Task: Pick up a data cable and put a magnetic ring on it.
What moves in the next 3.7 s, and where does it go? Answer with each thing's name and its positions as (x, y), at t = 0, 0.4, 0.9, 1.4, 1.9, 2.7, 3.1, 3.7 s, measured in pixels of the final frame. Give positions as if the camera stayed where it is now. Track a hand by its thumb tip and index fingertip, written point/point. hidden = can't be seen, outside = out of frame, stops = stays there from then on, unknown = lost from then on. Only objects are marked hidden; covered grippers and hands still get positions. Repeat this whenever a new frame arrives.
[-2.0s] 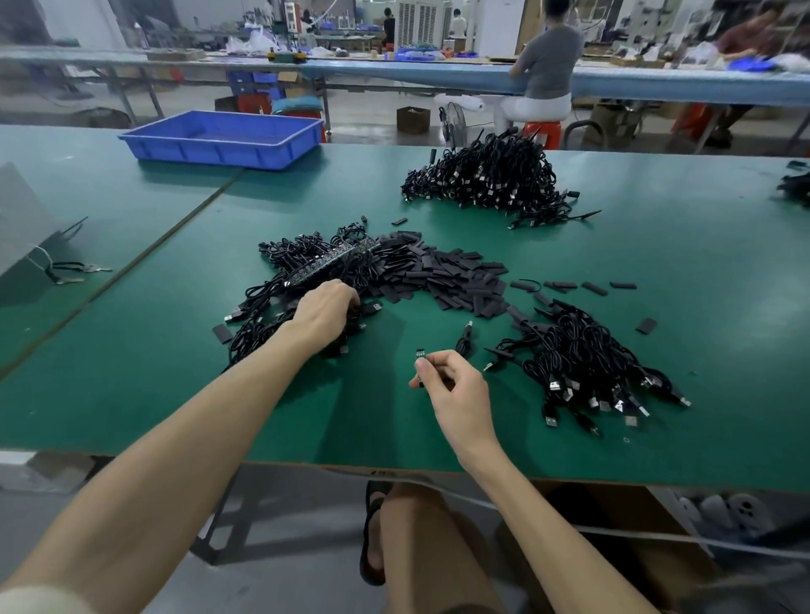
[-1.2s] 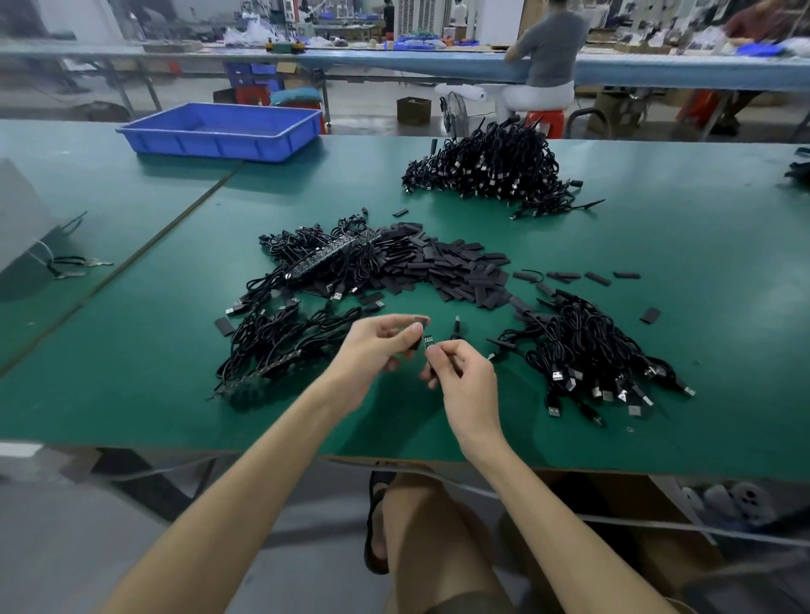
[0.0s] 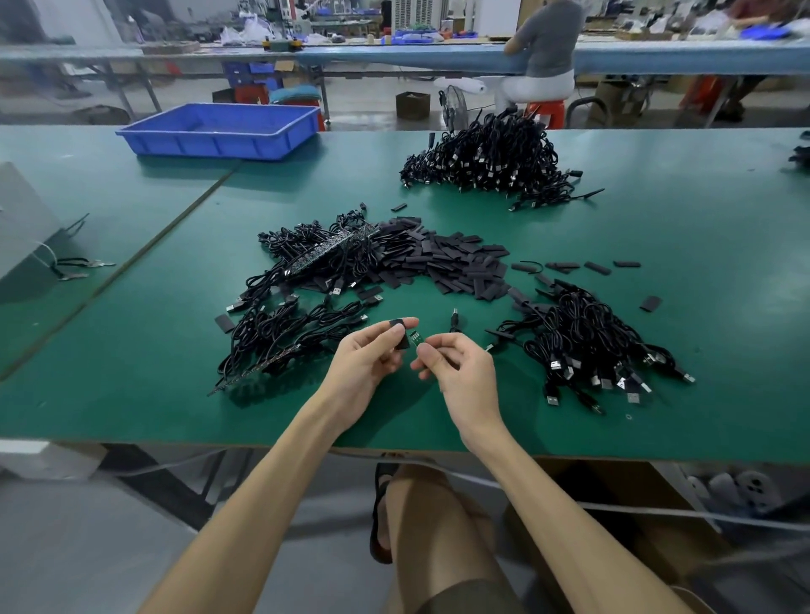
left hand: (402, 330)/(415, 327) (398, 326)/(405, 325) (395, 329)/(405, 330) (405, 337)/(406, 337) (409, 337)/(411, 339) (422, 346)/(420, 350) (412, 338)/(420, 341) (419, 343)/(427, 342)
right hand: (421, 346)/(424, 349) (421, 346)/(421, 351) (419, 348)/(418, 356) (420, 350)/(419, 359) (412, 349)/(421, 346) (420, 359)/(428, 353) stops

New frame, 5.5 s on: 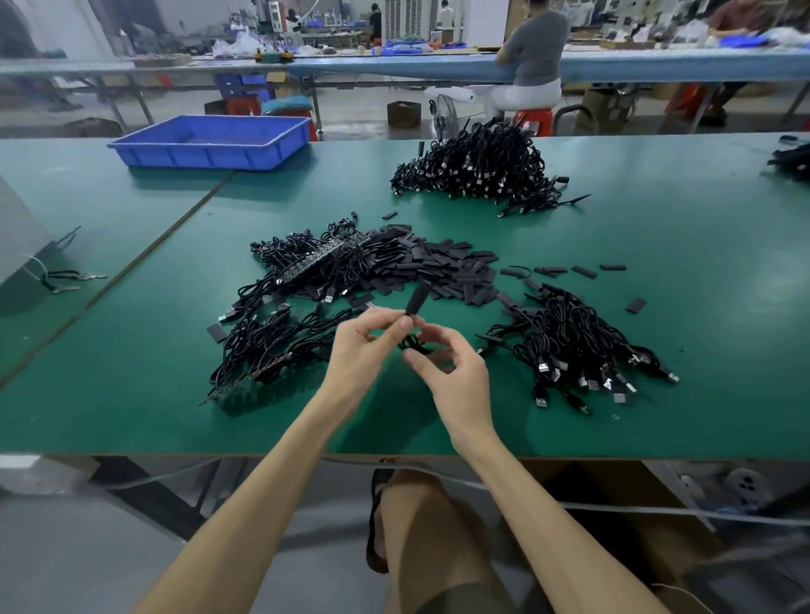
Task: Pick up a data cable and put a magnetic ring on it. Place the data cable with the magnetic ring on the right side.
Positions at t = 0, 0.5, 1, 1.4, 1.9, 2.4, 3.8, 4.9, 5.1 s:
black USB data cable: (413, 342) (520, 323) hidden hidden hidden hidden hidden hidden hidden
flat black magnetic ring sleeve: (416, 299) (529, 266) hidden hidden hidden hidden hidden hidden hidden
circuit board strip with attached black cables: (272, 348) (272, 348) (272, 348) (279, 342) (318, 352) (318, 352) (263, 349) stops
black USB data cable: hidden hidden hidden hidden (387, 338) (388, 338) (411, 364) (404, 366) (404, 365)
flat black magnetic ring sleeve: hidden hidden hidden hidden hidden hidden (375, 305) (380, 331) (383, 331)
left hand: (407, 325)/(417, 322) (536, 294)/(533, 303) (462, 293)/(467, 283) (277, 372)/(273, 355) (380, 376)/(375, 368) (379, 368)/(376, 366) (368, 309)/(363, 309) (390, 329)/(384, 320) (389, 330)/(387, 325)
right hand: (406, 349)/(419, 328) (423, 368)/(420, 364) (419, 361)/(416, 356) (410, 361)/(408, 355) (390, 373)/(393, 365) (389, 376)/(397, 376) (444, 345)/(436, 357) (438, 347)/(428, 359) (438, 347)/(426, 358)

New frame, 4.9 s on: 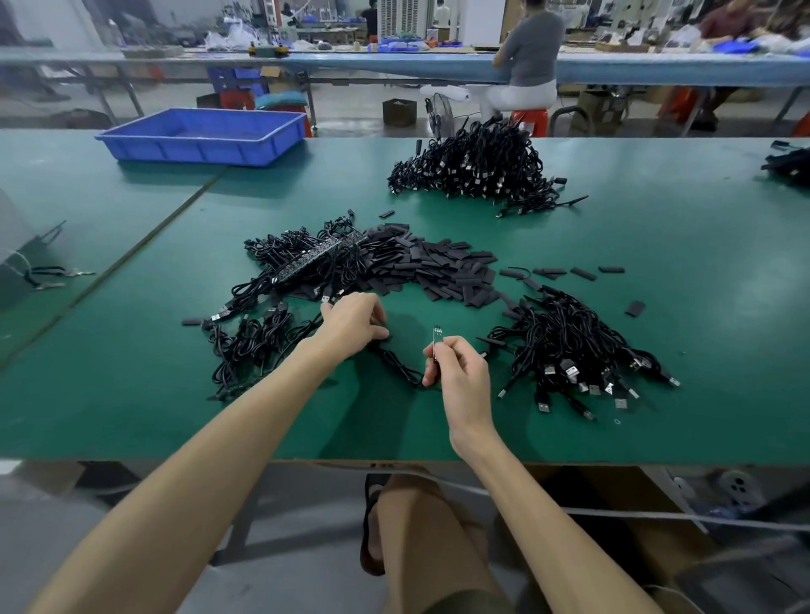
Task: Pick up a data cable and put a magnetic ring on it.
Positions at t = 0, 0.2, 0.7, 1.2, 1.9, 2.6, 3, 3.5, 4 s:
flat black magnetic ring sleeve: (377, 332) (381, 332) (391, 336) (423, 346) (403, 332) (404, 331) (409, 343) (409, 350) (410, 358)
left hand: (388, 330)/(381, 320) (387, 331)/(384, 326) (387, 335)/(382, 327) (422, 350)/(420, 343) (400, 332)/(400, 332) (381, 339)/(403, 315) (372, 343)/(411, 334) (374, 350)/(409, 351) (384, 355)/(418, 357)
right hand: (437, 349)/(427, 362) (437, 350)/(425, 361) (441, 343)/(426, 354) (438, 340)/(429, 348) (434, 338)/(423, 344) (422, 344)/(413, 358) (416, 346)/(412, 353) (416, 348)/(427, 357) (412, 347)/(422, 355)

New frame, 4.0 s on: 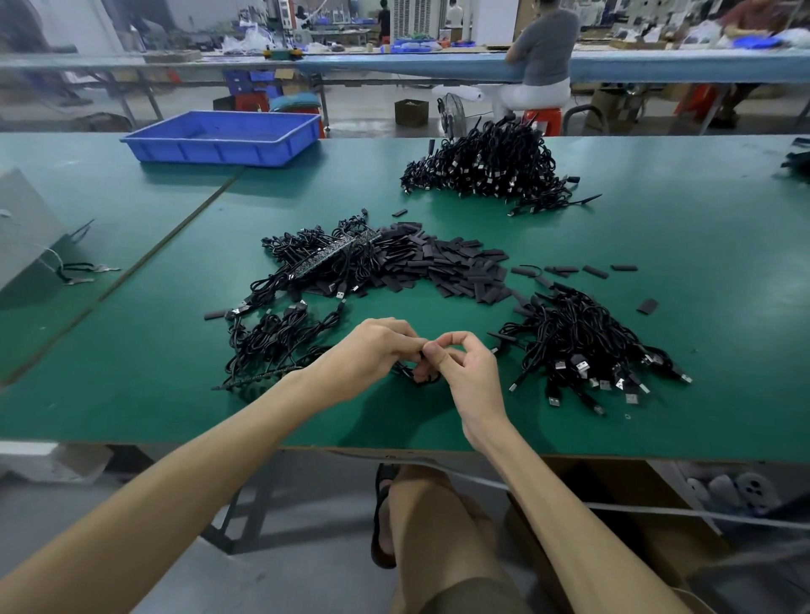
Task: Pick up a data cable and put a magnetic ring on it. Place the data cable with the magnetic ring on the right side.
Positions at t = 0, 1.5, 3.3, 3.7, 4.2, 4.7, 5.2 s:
circuit board strip with attached black cables: (275, 348) (275, 348) (275, 348) (288, 348) (322, 358) (333, 355) (320, 354)
flat black magnetic ring sleeve: (423, 352) (428, 328) hidden hidden hidden hidden hidden
black USB data cable: hidden hidden hidden hidden (400, 348) (425, 339) (409, 329)
left hand: (398, 349)/(431, 351) (439, 351)/(443, 343) (468, 307)/(458, 290) (316, 385)/(291, 343) (378, 358)/(364, 365) (395, 355)/(392, 358) (355, 348)/(358, 349)
right hand: (425, 341)/(434, 349) (442, 330)/(444, 347) (446, 327)/(431, 360) (444, 337)/(426, 358) (402, 359)/(404, 343) (403, 365)/(408, 363) (440, 342)/(436, 341)

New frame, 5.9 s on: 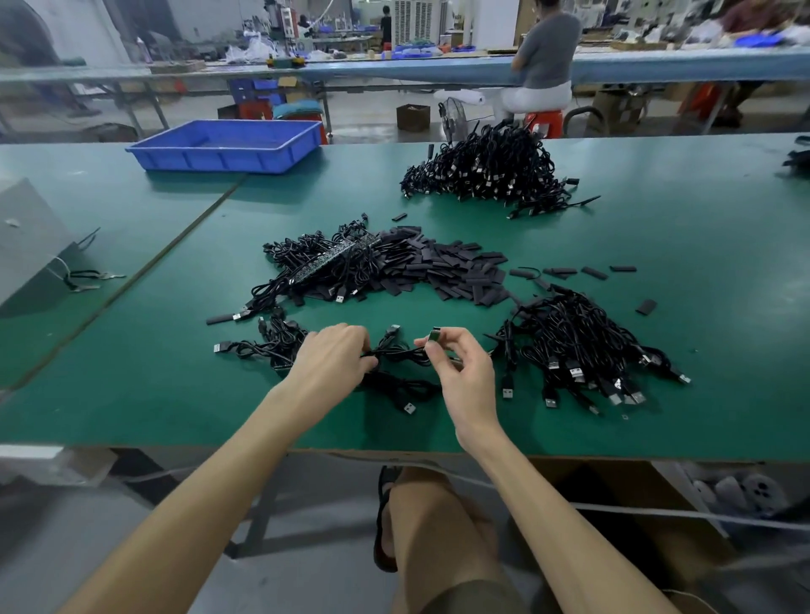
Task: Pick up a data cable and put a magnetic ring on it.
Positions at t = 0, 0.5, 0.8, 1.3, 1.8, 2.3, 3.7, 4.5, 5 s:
circuit board strip with attached black cables: (316, 357) (305, 350) (291, 351) stops
black USB data cable: (405, 352) (398, 360) (410, 368) (411, 368) (408, 371) (408, 372) (409, 377) (411, 378) (411, 384)
flat black magnetic ring sleeve: hidden hidden hidden hidden (399, 323) (400, 335) (416, 327) (420, 348) (422, 355)
left hand: (377, 352)/(362, 346) (334, 327)/(333, 336) (303, 338)/(306, 338) (375, 305)/(391, 279) (400, 324)/(399, 316) (402, 336)/(402, 326) (375, 336)/(413, 318) (381, 344)/(420, 338) (383, 354)/(416, 354)
right hand: (429, 341)/(428, 342) (451, 337)/(444, 335) (467, 335)/(459, 335) (455, 336)/(444, 340) (449, 337)/(437, 342) (449, 337)/(437, 342) (439, 338)/(427, 348) (431, 346)/(420, 361) (431, 347)/(437, 352)

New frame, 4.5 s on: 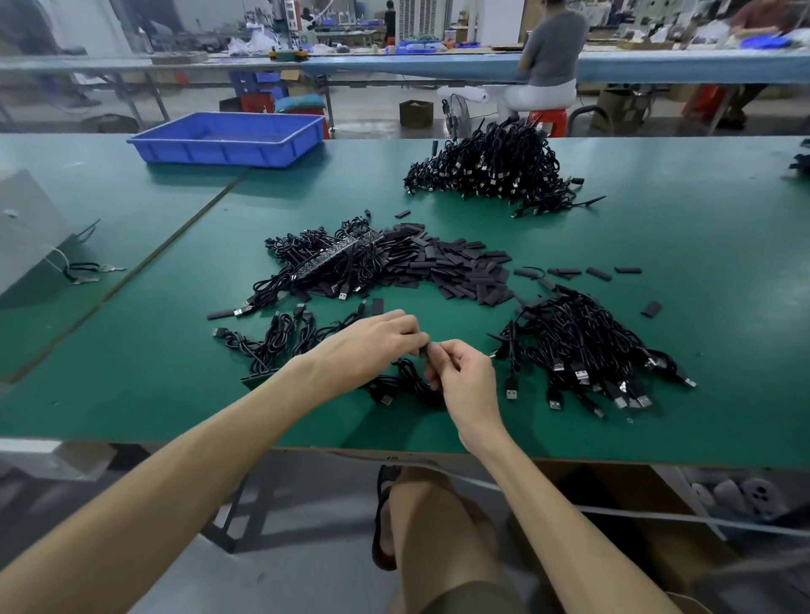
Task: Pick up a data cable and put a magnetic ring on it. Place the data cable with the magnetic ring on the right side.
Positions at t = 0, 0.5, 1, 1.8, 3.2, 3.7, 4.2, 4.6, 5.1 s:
circuit board strip with attached black cables: (286, 351) (286, 351) (286, 351) (286, 351) (286, 351) (286, 351) (286, 351) (287, 357) (329, 349)
black USB data cable: (413, 377) (413, 384) (417, 382) (413, 381) (437, 312) (550, 321) hidden hidden hidden
left hand: (383, 342)/(422, 337) (385, 353)/(418, 353) (390, 344)/(425, 347) (402, 353)/(426, 362) (434, 317)/(439, 311) (554, 340)/(537, 343) (503, 307)/(506, 307) (321, 386)/(299, 333) (366, 343)/(373, 341)
right hand: (433, 346)/(423, 360) (434, 346)/(440, 351) (434, 340)/(432, 350) (427, 345)/(429, 350) (474, 337)/(469, 323) (432, 357)/(421, 348) (430, 357)/(423, 359) (430, 352)/(418, 350) (406, 355)/(406, 343)

